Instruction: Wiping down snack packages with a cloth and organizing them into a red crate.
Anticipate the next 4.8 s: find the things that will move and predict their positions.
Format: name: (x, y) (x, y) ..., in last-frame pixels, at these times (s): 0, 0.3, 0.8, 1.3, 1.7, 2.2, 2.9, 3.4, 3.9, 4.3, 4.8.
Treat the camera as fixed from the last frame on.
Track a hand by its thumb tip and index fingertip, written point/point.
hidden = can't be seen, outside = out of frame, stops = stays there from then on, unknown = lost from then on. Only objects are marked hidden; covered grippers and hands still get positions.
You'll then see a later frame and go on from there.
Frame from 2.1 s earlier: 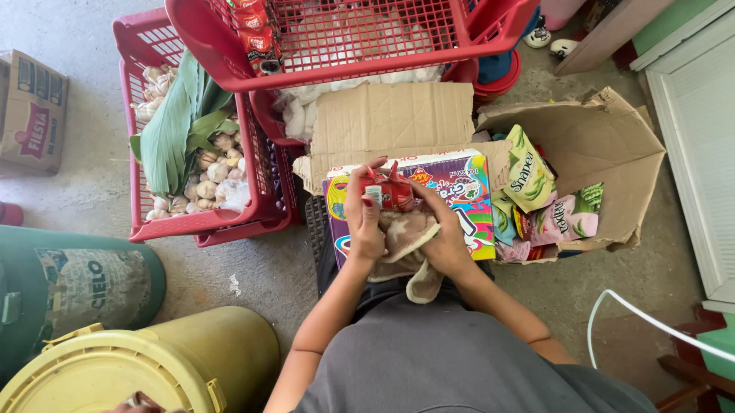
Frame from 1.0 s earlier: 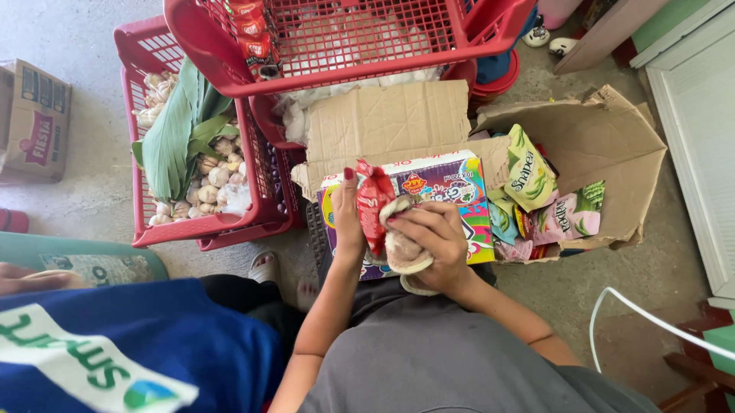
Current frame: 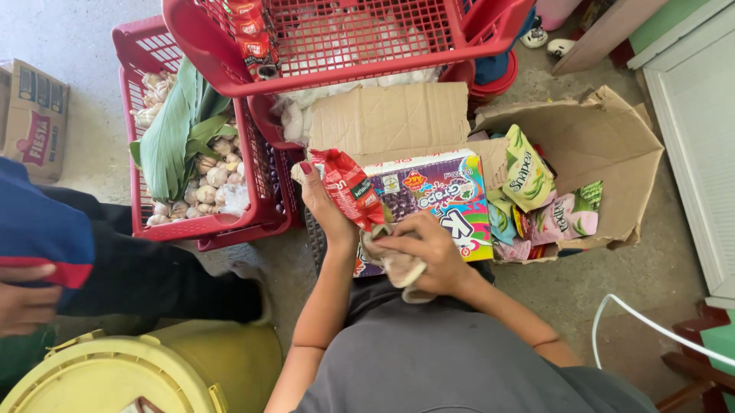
red coffee sachet: (349, 189) (358, 189) (374, 203) (394, 218) (384, 205) (380, 207) (376, 205) (383, 194) (366, 195) (375, 200) (376, 201)
brown star-patterned cloth: (397, 259) (397, 250) (417, 235) (420, 230) (410, 242) (411, 239) (406, 244) (404, 238) (392, 252) (401, 238) (402, 235)
left hand: (305, 168)/(329, 168) (313, 167)/(341, 163) (346, 177)/(359, 195) (383, 187)/(387, 201) (358, 182)/(369, 202) (357, 179)/(367, 202) (354, 175)/(372, 178) (362, 167)/(388, 177) (342, 166)/(362, 162) (355, 172)/(380, 177) (353, 171)/(380, 174)
right hand: (390, 268)/(381, 240) (383, 250)/(389, 217) (403, 235)/(422, 201) (413, 210)/(418, 179) (407, 232)/(407, 202) (399, 235)/(405, 202) (392, 246)/(400, 211) (386, 235)/(397, 204) (383, 251)/(385, 228) (385, 239)/(395, 204) (392, 229)/(395, 203)

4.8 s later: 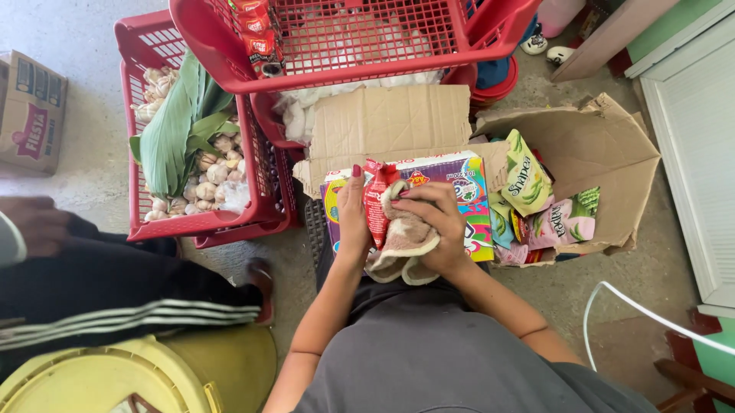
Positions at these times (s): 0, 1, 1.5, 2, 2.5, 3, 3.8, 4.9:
red coffee sachet: (378, 201) (365, 194) (373, 184) (369, 201) (376, 197) (380, 210) (381, 215) (343, 194)
brown star-patterned cloth: (404, 235) (406, 238) (403, 240) (416, 235) (396, 251) (404, 246) (412, 253) (424, 248)
left hand: (355, 171)/(382, 175) (330, 165)/(351, 166) (341, 182)/(370, 164) (341, 173)/(360, 169) (351, 173)/(369, 165) (362, 185)/(370, 201) (367, 194)/(365, 203) (308, 173)/(327, 167)
right hand: (394, 229)/(398, 203) (407, 221)/(408, 185) (395, 225)/(405, 189) (423, 204)/(430, 173) (378, 255)/(379, 228) (395, 240)/(404, 212) (406, 248)/(400, 225) (445, 279)/(426, 206)

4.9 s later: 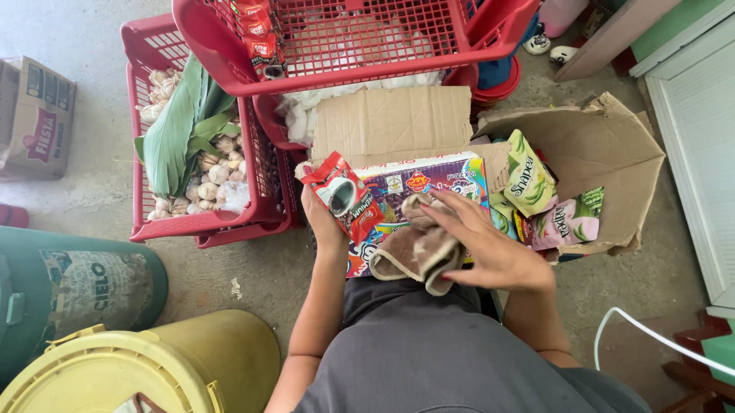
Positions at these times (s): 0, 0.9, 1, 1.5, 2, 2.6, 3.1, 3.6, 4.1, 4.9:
red coffee sachet: (343, 197) (418, 211) (419, 211) (418, 215) (418, 221) (421, 229) (426, 231) (418, 218) (424, 216) (432, 237)
brown star-patterned cloth: (420, 248) (430, 281) stops
left hand: (309, 177)/(328, 172) (408, 236)/(401, 206) (408, 229)/(398, 211) (397, 215)/(389, 207) (402, 220)/(383, 220) (387, 235)/(384, 211) (373, 224)/(380, 228) (381, 204)/(380, 209) (393, 212)/(386, 219) (393, 242)/(383, 233)
right hand: (444, 280)/(424, 208) (423, 247)/(440, 186) (423, 245)/(441, 187) (424, 242)/(443, 202) (426, 255)/(437, 186) (427, 257)/(428, 196) (442, 256)/(438, 198) (453, 222)/(452, 196) (463, 206)/(448, 205) (473, 245)/(458, 228)

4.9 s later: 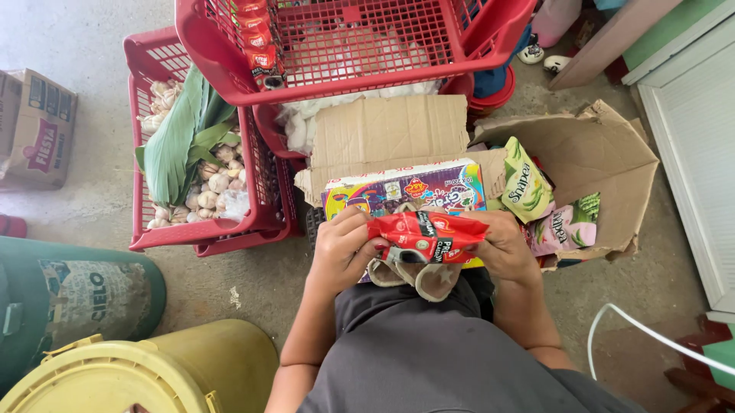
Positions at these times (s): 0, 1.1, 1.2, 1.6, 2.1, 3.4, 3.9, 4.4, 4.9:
red coffee sachet: (426, 236) (406, 247) (406, 246) (403, 248) (406, 244) (423, 222) (433, 221) (425, 231) (419, 247)
left hand: (388, 242)/(378, 233) (380, 236)/(375, 236) (386, 239)/(380, 234) (381, 236)/(380, 235) (380, 232)/(379, 232) (405, 245)/(401, 255) (410, 250)/(404, 269) (393, 244)/(382, 235) (387, 250)/(371, 253)
right hand: (467, 244)/(453, 228) (426, 264)/(413, 234) (429, 259)/(420, 234) (420, 265)/(410, 237) (436, 247)/(433, 235) (468, 216)/(459, 238) (491, 211)/(486, 239) (471, 230)/(466, 232) (455, 243)/(456, 230)

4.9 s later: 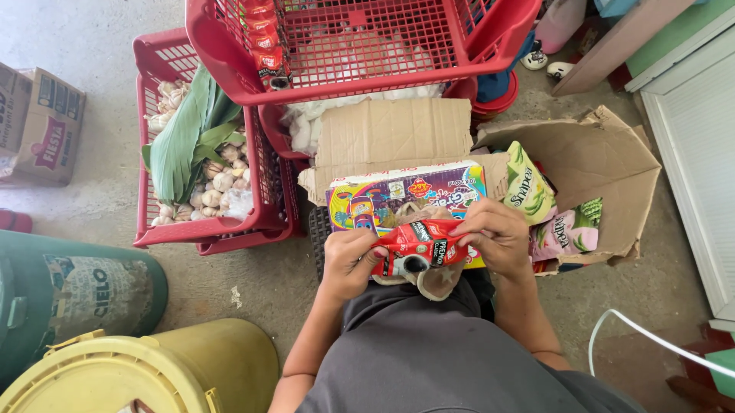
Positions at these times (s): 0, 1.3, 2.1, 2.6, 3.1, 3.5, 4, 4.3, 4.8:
red coffee sachet: (420, 247) (405, 249) (411, 230) (398, 229) (333, 84) (253, 63) (263, 54) (275, 53) (277, 47)
left hand: (389, 249)/(373, 252) (376, 240)/(366, 240) (399, 249)/(387, 207) (406, 253)/(385, 218) (249, 140)/(243, 127) (232, 71)/(220, 37) (254, 76)/(254, 49) (272, 79)/(273, 70) (276, 66)/(276, 65)
right hand: (456, 243)/(457, 230) (435, 253)/(433, 234) (442, 229)/(452, 204) (412, 240)/(406, 202) (345, 90)/(343, 59) (256, 73)/(256, 51) (268, 66)/(266, 51) (291, 59)/(296, 45) (290, 64)/(292, 60)

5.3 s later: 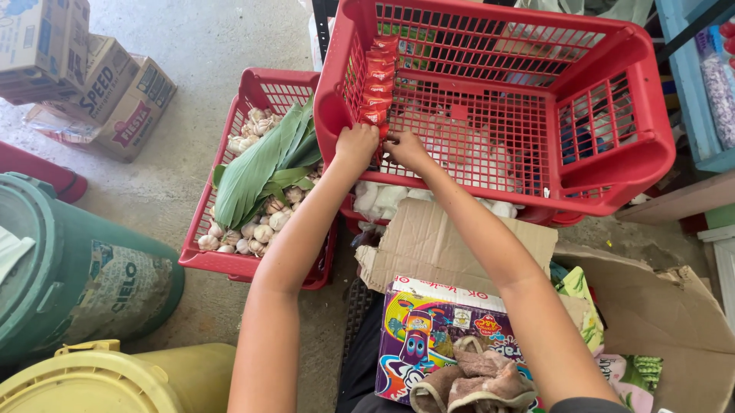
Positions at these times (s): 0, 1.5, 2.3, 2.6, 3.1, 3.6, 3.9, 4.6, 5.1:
red coffee sachet: (377, 128) (381, 172) hidden hidden hidden hidden hidden hidden hidden
brown star-patterned cloth: (474, 380) (469, 371) outside outside outside (542, 408) (551, 404) (643, 374) (643, 374)
yellow-green Snapea snack bag: (581, 310) (581, 310) (590, 321) (582, 318) (598, 333) (594, 361) (587, 380) (633, 364) (633, 364)
yellow-green Snapea snack bag: hidden hidden (542, 311) (542, 311) (547, 318) (541, 335) (541, 342) (585, 334) (585, 334)
pink Snapea snack bag: hidden hidden (563, 280) (563, 280) (563, 280) (563, 280) (563, 280) (568, 293) (666, 311)
left hand: (368, 144)/(369, 133) (465, 385)/(488, 365) outside (529, 408)/(554, 398) (512, 338)/(527, 330) (499, 330)/(510, 323) (498, 331)/(508, 322) (556, 311)/(573, 306) (582, 309)/(625, 302)

